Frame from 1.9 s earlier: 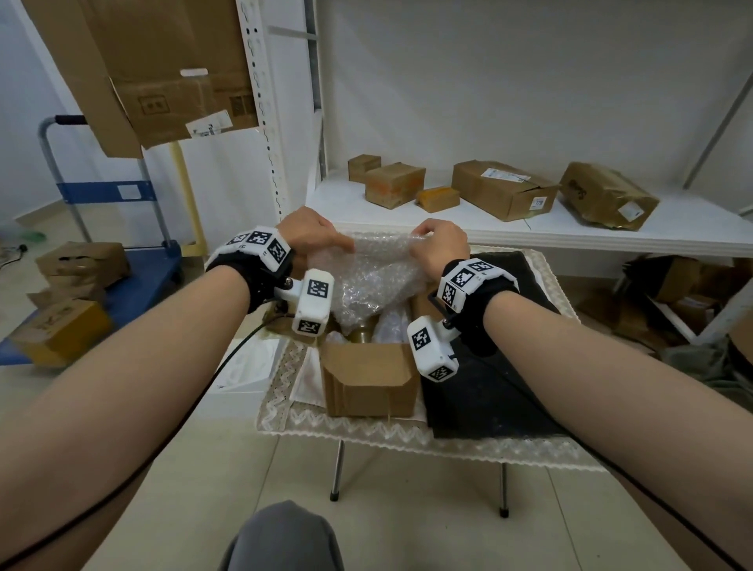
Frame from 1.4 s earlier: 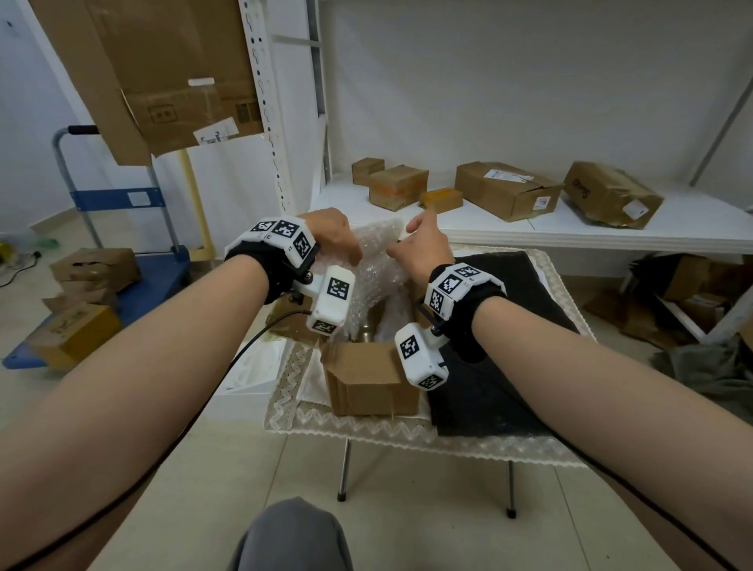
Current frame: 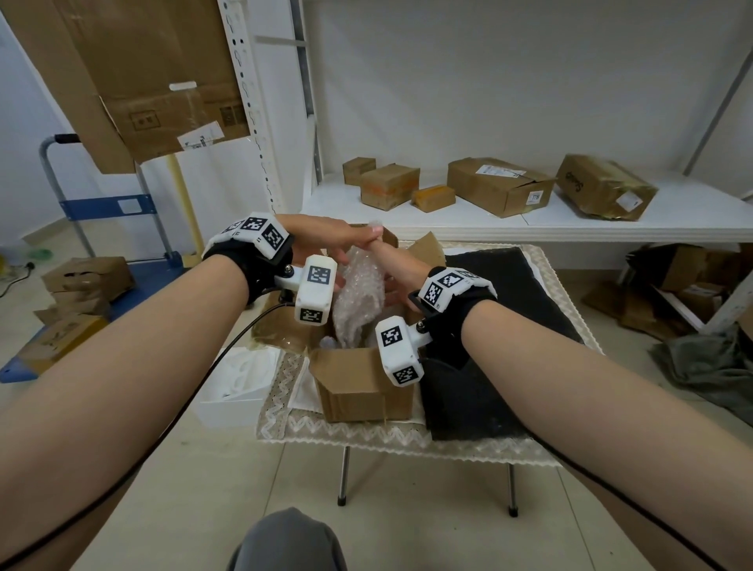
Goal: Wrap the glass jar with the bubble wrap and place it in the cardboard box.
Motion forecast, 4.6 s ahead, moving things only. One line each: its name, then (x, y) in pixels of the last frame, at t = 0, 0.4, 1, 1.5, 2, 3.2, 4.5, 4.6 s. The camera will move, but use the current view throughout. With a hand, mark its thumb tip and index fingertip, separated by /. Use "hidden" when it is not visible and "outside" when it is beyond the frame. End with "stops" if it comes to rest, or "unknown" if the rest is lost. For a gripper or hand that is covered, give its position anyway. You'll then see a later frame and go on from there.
clear bubble wrap sheet: (359, 292) (342, 296) (336, 297) (334, 314) (341, 323) (333, 326) stops
left hand: (384, 228)/(376, 261) (358, 269)/(335, 260) (339, 292)/(336, 253) (347, 295)/(353, 285) (334, 319)/(352, 293) (334, 325)/(328, 311) (327, 358)/(326, 313) (322, 346)/(323, 312)
right hand: (359, 231)/(367, 262) (328, 282)/(335, 291) (327, 319)/(334, 336) (317, 316)/(327, 339) (321, 332)/(340, 325) (340, 331)/(345, 341) (343, 326)/(373, 291) (343, 329)/(373, 291)

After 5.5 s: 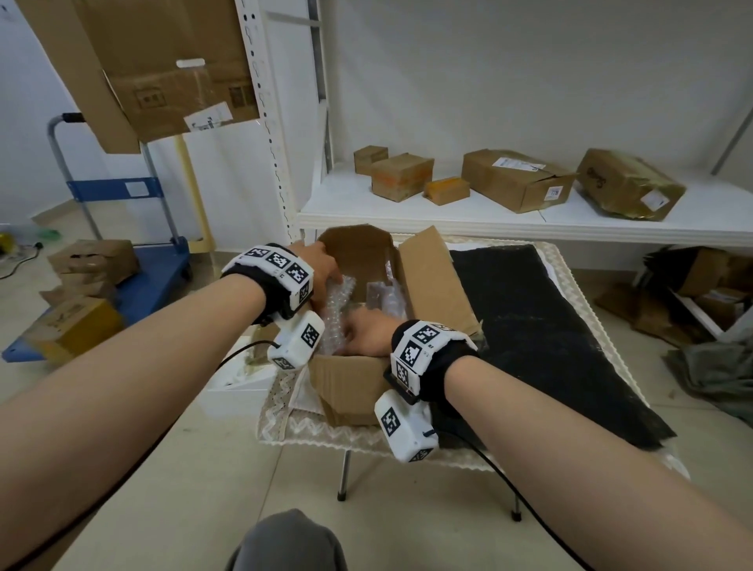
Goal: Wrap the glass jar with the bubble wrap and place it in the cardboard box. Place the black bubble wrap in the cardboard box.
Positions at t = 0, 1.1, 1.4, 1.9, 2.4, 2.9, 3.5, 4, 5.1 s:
clear bubble wrap sheet: (337, 312) (342, 307) (360, 313) stops
black bubble wrap sheet: (524, 330) (524, 330) (524, 330) (524, 330) (524, 330) (524, 330) (533, 335) (609, 276) (592, 312)
left hand: (320, 305)/(341, 278) (345, 305)/(353, 271) (402, 260)/(385, 249) (532, 266)/(516, 255) (581, 361)/(565, 348) (546, 447)/(550, 398) (548, 401)/(538, 393) (607, 270)/(587, 279) (658, 352)/(590, 330)
right hand: (330, 352)/(351, 351) (345, 315)/(351, 328) (390, 265)/(389, 286) (556, 252)/(546, 264) (604, 336)/(606, 344) (603, 374)/(609, 378) (645, 336)/(634, 358) (659, 300)/(620, 326) (644, 300)/(605, 314)

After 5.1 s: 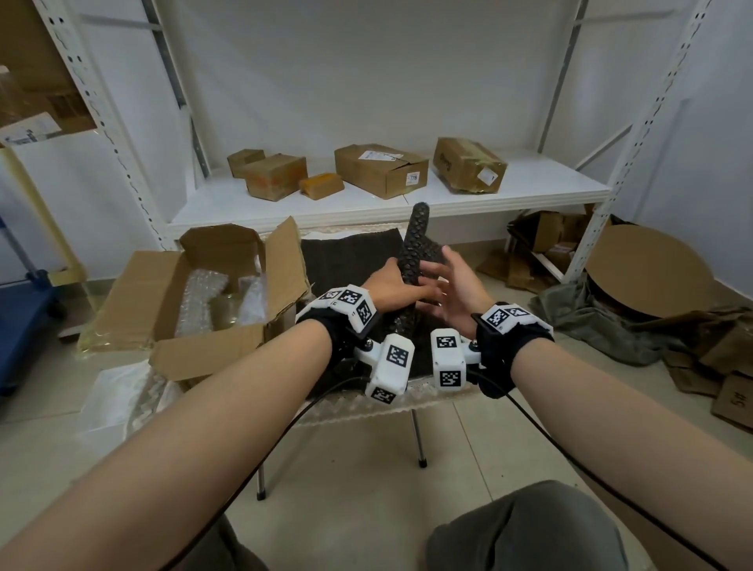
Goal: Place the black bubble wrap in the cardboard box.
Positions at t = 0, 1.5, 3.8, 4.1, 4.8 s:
black bubble wrap sheet: (412, 268) (458, 276) (362, 186) (304, 164) (220, 224)
left hand: (450, 289)/(417, 285) (394, 286)/(372, 318) unknown
right hand: (436, 251)/(416, 268) (462, 279)/(448, 271) (374, 232)/(371, 201) (350, 207)/(331, 190) (253, 176)/(265, 196)

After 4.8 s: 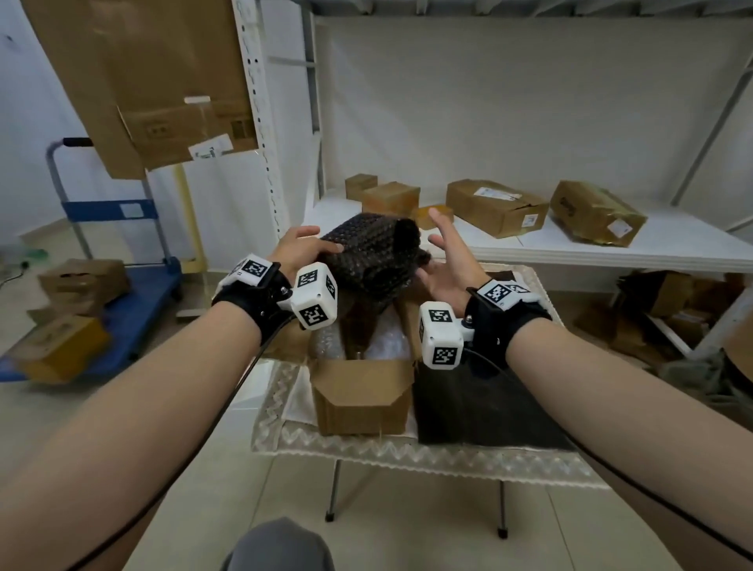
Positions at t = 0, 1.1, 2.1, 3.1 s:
black bubble wrap sheet: (374, 253) (366, 281) (357, 287) (359, 297)
left hand: (343, 252)/(326, 234) (345, 296)/(331, 279) (336, 285)/(337, 262) (350, 322)/(351, 291)
right hand: (425, 215)/(420, 232) (395, 272)/(381, 265) (368, 285)/(373, 272) (373, 289)/(377, 285)

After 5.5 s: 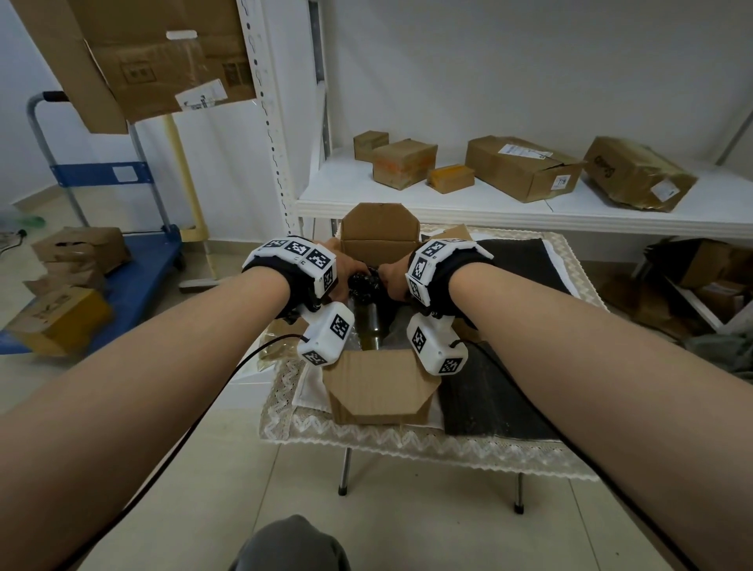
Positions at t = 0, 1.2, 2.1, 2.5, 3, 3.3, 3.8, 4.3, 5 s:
black bubble wrap sheet: (500, 371) (500, 371) (500, 371) (500, 371) (500, 371) (521, 319) (559, 302) (537, 348) (535, 345)
left hand: (344, 313)/(364, 275) (357, 341)/(332, 340) (601, 303)/(579, 295) (617, 387)/(604, 372) (576, 448)/(576, 393) (580, 446)/(572, 412) (607, 320)/(599, 304) (594, 368)/(591, 348) (571, 380)/(569, 369)
right hand: (394, 285)/(390, 276) (410, 331)/(410, 327) (618, 268)/(614, 277) (640, 343)/(643, 344) (633, 400)/(640, 395) (633, 377)/(641, 382) (693, 333)/(703, 314) (649, 378)/(655, 344) (623, 367)/(617, 380)

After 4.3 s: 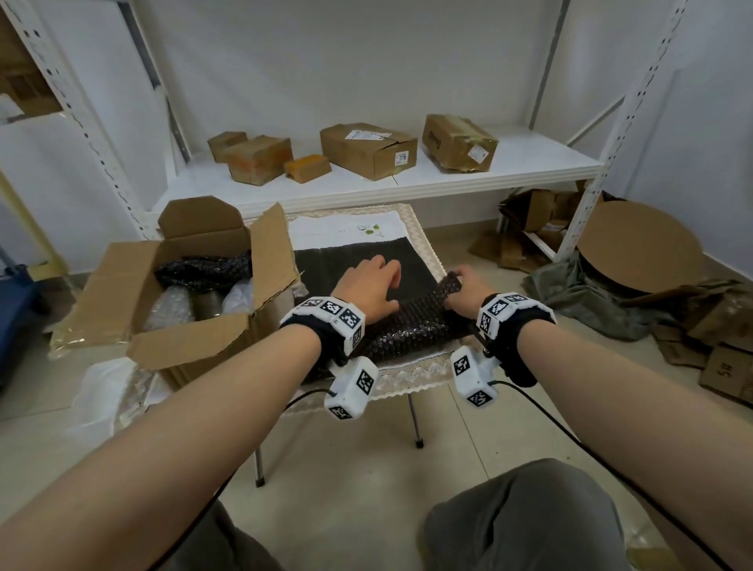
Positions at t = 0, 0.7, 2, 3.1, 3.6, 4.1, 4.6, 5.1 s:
black bubble wrap sheet: (374, 300) (370, 298) (362, 289) (406, 255) (416, 222) (317, 173) (197, 198) (184, 228)
left hand: (397, 302)/(394, 287) (387, 317)/(387, 309) (377, 340)/(391, 302) (380, 240)/(387, 246) (386, 212)/(373, 195) (285, 161)/(257, 135) (154, 194)/(162, 184) (121, 220)/(127, 215)
right hand: (446, 301)/(451, 275) (417, 296)/(418, 308) (412, 330)/(400, 303) (417, 239)/(405, 242) (421, 220)/(424, 219) (340, 169)/(338, 170) (236, 214)/(234, 187) (205, 182)/(203, 202)

